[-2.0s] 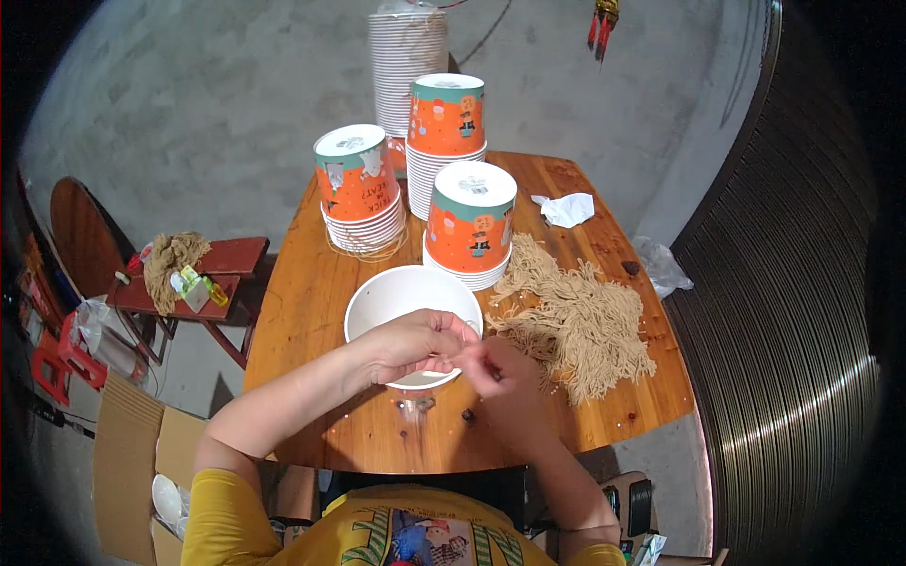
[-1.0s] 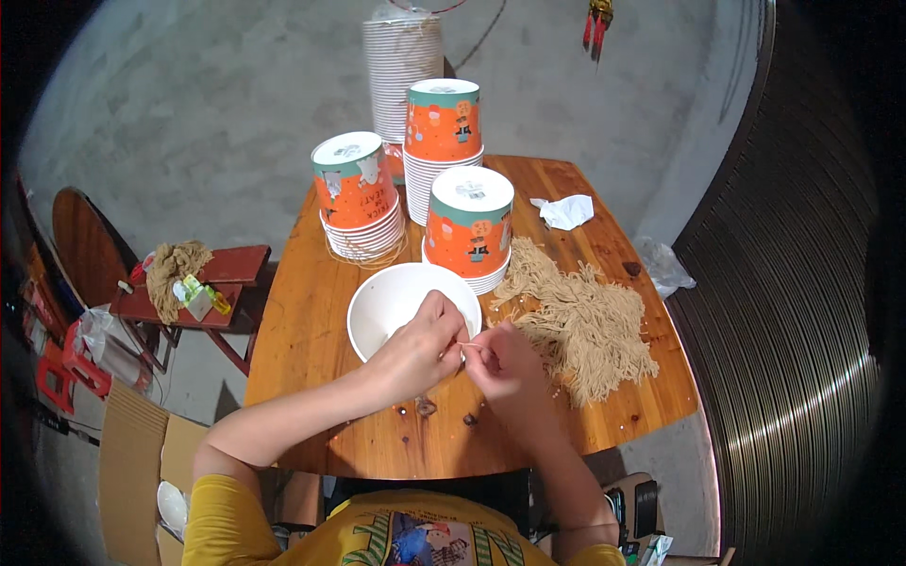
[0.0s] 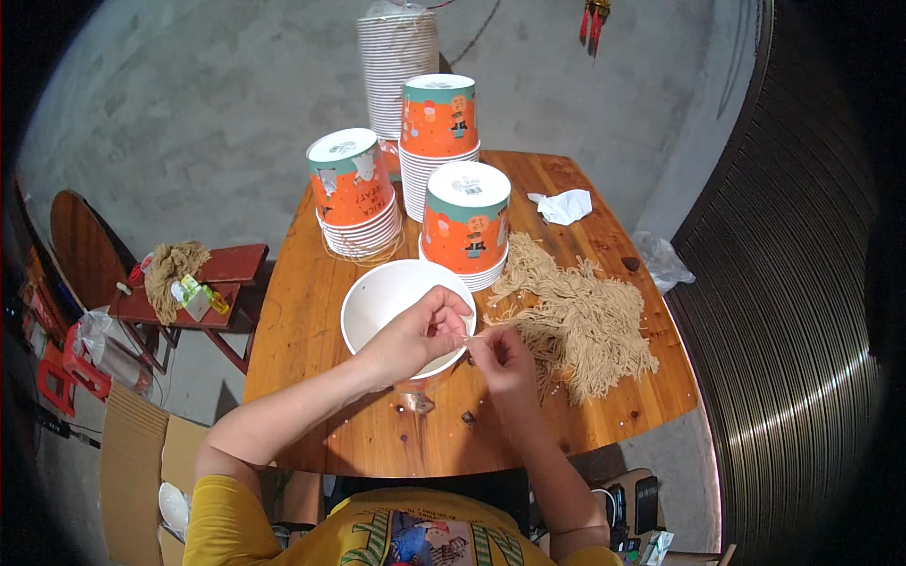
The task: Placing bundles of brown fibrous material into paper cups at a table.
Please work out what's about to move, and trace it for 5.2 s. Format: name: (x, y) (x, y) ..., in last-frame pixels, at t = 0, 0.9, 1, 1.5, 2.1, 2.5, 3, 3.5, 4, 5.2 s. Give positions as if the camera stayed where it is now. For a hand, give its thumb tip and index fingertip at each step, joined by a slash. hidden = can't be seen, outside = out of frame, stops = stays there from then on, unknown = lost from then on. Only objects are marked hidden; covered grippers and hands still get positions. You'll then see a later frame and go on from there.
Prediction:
piece of brown twine: (470, 338) (468, 345) (468, 344) (471, 345) (469, 344) (473, 357) (471, 354) (464, 357) (459, 353) (441, 335)
left hand: (466, 340)/(464, 319) (465, 344)/(464, 317) (467, 345)/(465, 318) (459, 348)/(458, 340) (456, 349)/(453, 346) (459, 348)/(452, 346) (457, 340)/(448, 342) (452, 331)/(444, 332) (441, 354)/(424, 344) (436, 342)/(429, 349)
right hand: (471, 342)/(478, 347) (476, 346)/(479, 341) (477, 346)/(480, 342) (474, 350)/(481, 346) (471, 355)/(478, 347) (472, 356)/(480, 345) (474, 360)/(482, 352) (472, 373)/(475, 368) (479, 354)/(479, 350) (442, 327)/(438, 318)

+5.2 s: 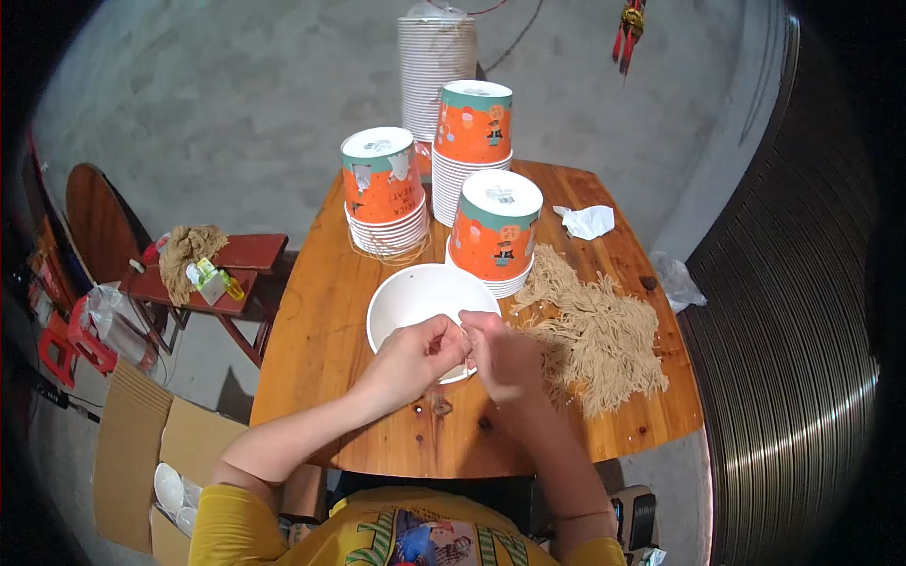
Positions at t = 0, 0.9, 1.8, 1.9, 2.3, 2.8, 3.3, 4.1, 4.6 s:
orange paper bucket: (432, 323) (437, 324) (428, 316) (419, 315) (410, 306) (405, 312) (401, 314) (404, 321) (414, 324)
piece of brown twine: (467, 340) hidden (481, 303) (475, 300) (460, 324) (425, 296) (420, 306) (414, 314) (454, 331)
left hand: (463, 346)/(454, 352) (459, 389)/(454, 380) (356, 322)/(362, 320) (348, 316)/(355, 314) (462, 350)/(448, 332) (396, 335)/(421, 301) (401, 354)/(416, 333) (439, 351)/(453, 339) (437, 342)/(432, 340)
right hand: (469, 331)/(465, 323) (463, 307)/(469, 306) (639, 308)/(631, 304) (634, 301)/(625, 295) (556, 300)/(546, 308) (491, 330)/(480, 331) (449, 346)/(457, 346) (454, 356)/(462, 354) (482, 363)/(491, 366)

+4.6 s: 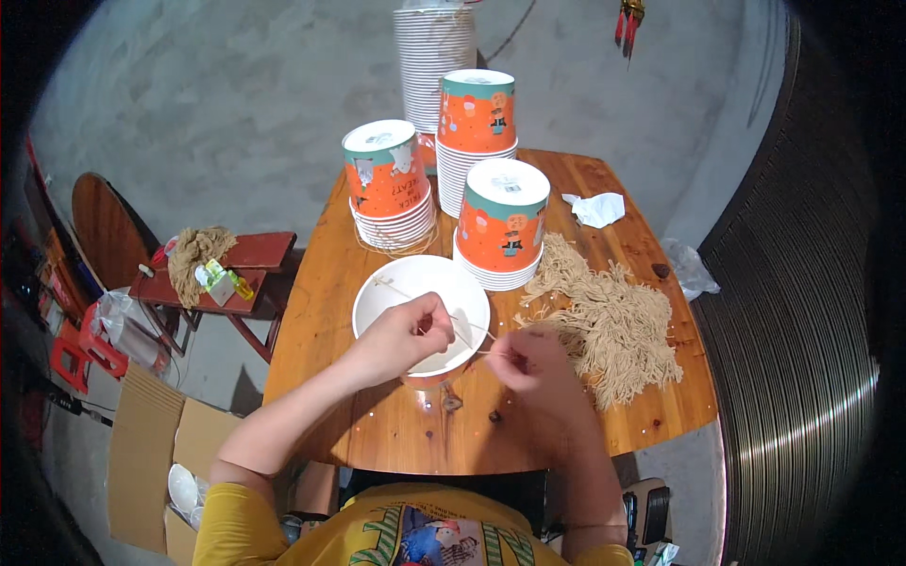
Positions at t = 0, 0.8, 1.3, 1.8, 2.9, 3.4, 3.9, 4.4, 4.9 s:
piece of brown twine: (462, 324) (424, 305) (429, 305) (419, 302) (410, 298) (418, 297) stops
left hand: (444, 336)/(440, 334) (479, 339)/(484, 343) (484, 345)/(483, 347) (476, 345)/(481, 340) (457, 343)/(460, 331) (462, 340)/(463, 328) (465, 337)/(466, 324) (465, 336)/(473, 325) (470, 339)/(473, 323)
right hand: (491, 356)/(500, 360) (476, 319)/(480, 315) (488, 342)/(501, 341) (467, 360)/(480, 355) (473, 339)/(470, 340) (483, 334)/(479, 340) (476, 336)/(480, 334) (481, 338)/(489, 339) (481, 339)/(489, 338)

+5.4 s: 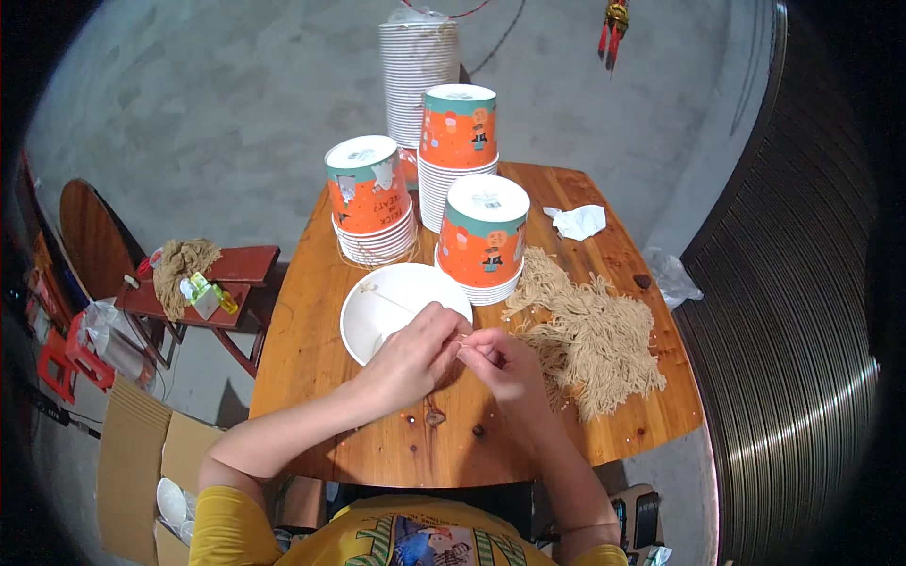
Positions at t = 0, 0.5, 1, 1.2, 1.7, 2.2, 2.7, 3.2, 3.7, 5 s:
piece of brown twine: (405, 307) (398, 305) (400, 308) (400, 308) (395, 307) (394, 304) (398, 306) (407, 306) (409, 307) (450, 332)
left hand: (459, 349)/(462, 337) (452, 349)/(451, 340) (450, 345)/(447, 339) (449, 345)/(446, 339) (449, 344)/(447, 329) (453, 345)/(449, 328) (459, 346)/(457, 331) (457, 351)/(458, 339) (462, 360)/(455, 350) (442, 375)/(439, 363)
right hand: (462, 353)/(466, 350) (460, 355)/(464, 352) (458, 354)/(463, 351) (457, 354)/(464, 351) (459, 353)/(462, 348) (462, 355)/(468, 340) (471, 350)/(473, 344) (479, 343)/(484, 343) (479, 344)/(483, 343) (465, 360)/(467, 357)

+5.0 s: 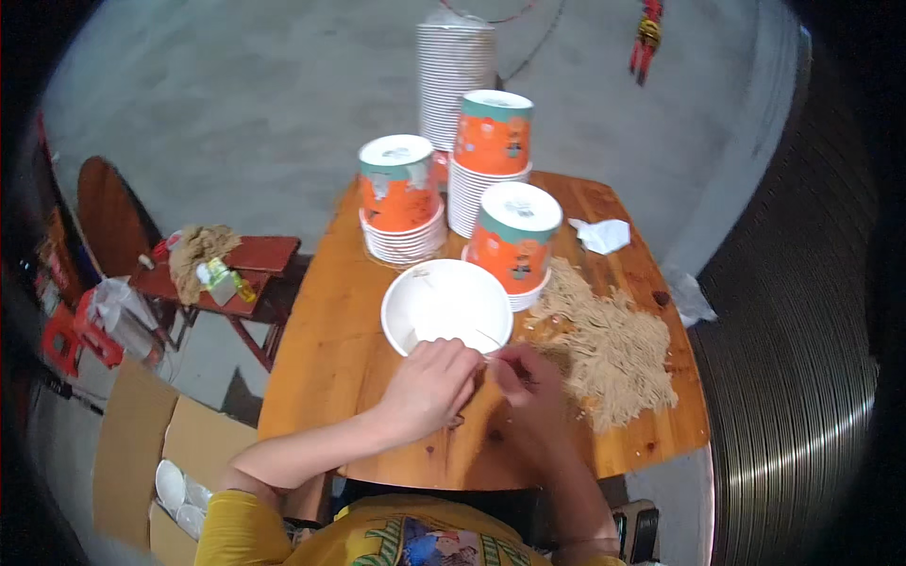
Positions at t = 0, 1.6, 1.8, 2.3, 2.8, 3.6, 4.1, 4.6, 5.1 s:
orange paper bucket: (446, 314) (451, 330) (441, 346) (377, 251) (409, 152) (406, 179) stops
orange paper bucket: (512, 238) (512, 238) (512, 238) (512, 238) (512, 238) (515, 230) (523, 210) (535, 184) (575, 167)
orange paper bucket: hidden hidden hidden hidden hidden hidden (510, 270) (507, 246) (533, 234)
piece of brown twine: (483, 337) (479, 326) (491, 340) (447, 255) (420, 205) hidden hidden hidden hidden
left hand: (471, 379)/(469, 366) (463, 384)/(463, 380) (442, 394)/(441, 392) (312, 161)/(351, 154) (398, 149)/(369, 117) (456, 280)/(450, 258) (474, 271)/(468, 244) (482, 227)/(486, 223) (495, 247)/(500, 251)
right hand: (495, 366)/(497, 362) (479, 380)/(470, 367) (502, 340)/(503, 333) (473, 248)/(460, 245) (438, 195)/(433, 198) (505, 215)/(515, 200) (517, 193)/(527, 179) (540, 182)/(552, 159) (614, 153)/(623, 134)

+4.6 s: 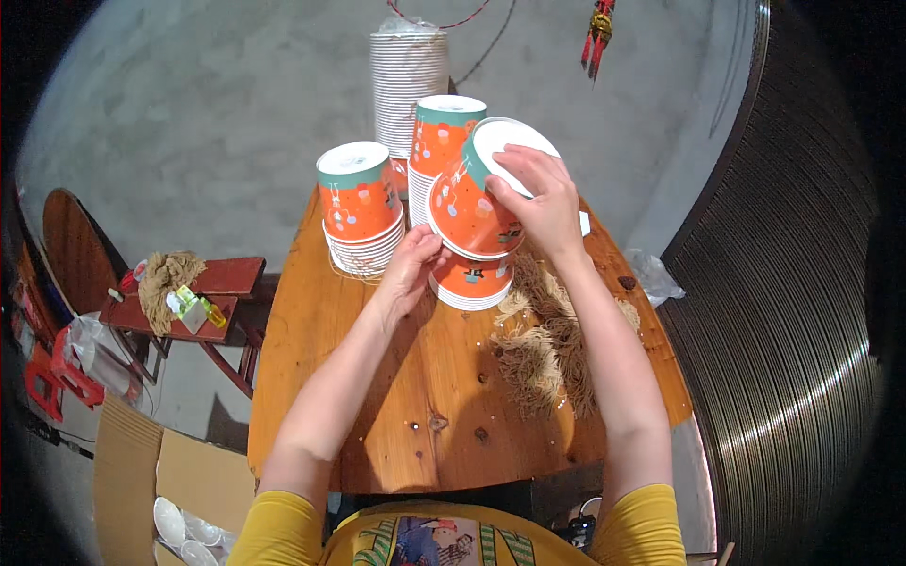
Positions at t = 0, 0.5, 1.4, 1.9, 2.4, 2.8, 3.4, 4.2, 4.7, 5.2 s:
orange paper bucket: (486, 187) (524, 166) (428, 326) (421, 326) (417, 328) (417, 328) (404, 326) (379, 329) stops
orange paper bucket: (464, 249) (488, 234) (476, 242) stops
piece of brown twine: hidden hidden hidden (531, 361) (481, 402) (465, 406) (494, 372) (402, 351) (392, 368) (416, 348)
left hand: (438, 233)/(441, 229) (453, 251)/(457, 254) (407, 357)/(412, 337) (422, 390)/(437, 367) (452, 421)/(458, 421) (450, 415)/(448, 408) (415, 355)/(428, 329) (355, 343)/(361, 326) (378, 353)/(385, 337) (398, 363)/(404, 345)
right hand: (491, 185)/(501, 160) (561, 149)/(569, 130) (540, 355)/(536, 340) (533, 364)/(535, 354) (509, 397)/(506, 387) (472, 416)/(470, 412) (495, 370)/(493, 369) (416, 356)/(417, 350) (403, 370)/(408, 364) (423, 360)/(431, 351)

